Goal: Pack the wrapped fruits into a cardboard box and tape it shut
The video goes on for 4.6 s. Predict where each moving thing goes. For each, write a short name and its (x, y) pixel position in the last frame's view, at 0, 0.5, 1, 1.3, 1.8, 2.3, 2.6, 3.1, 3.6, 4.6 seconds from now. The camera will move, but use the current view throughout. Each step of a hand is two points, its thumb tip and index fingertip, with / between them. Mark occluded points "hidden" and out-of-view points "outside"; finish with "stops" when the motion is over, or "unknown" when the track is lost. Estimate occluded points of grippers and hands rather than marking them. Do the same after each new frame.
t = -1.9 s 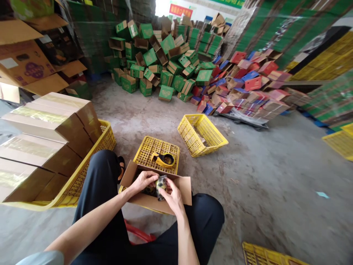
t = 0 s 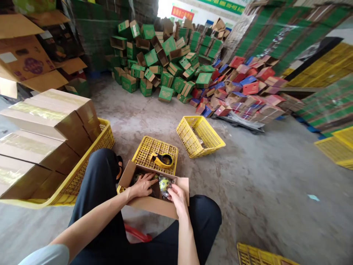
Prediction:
left hand: (150, 190)/(158, 180) (157, 189)/(157, 180) (156, 191)/(161, 178) (155, 179)/(158, 176) (155, 181)/(153, 176) (154, 180)/(155, 177) (154, 177)/(151, 177) (154, 173)/(155, 174) (156, 187)/(156, 178) (155, 181)/(155, 176)
right hand: (167, 186)/(166, 186) (161, 186)/(163, 184) (165, 181)/(163, 179) (167, 185)/(167, 185) (168, 181)/(166, 178) (168, 183)/(168, 182) (169, 183)/(170, 183) (169, 186)/(169, 186) (170, 182)/(169, 177) (168, 185)/(168, 186)

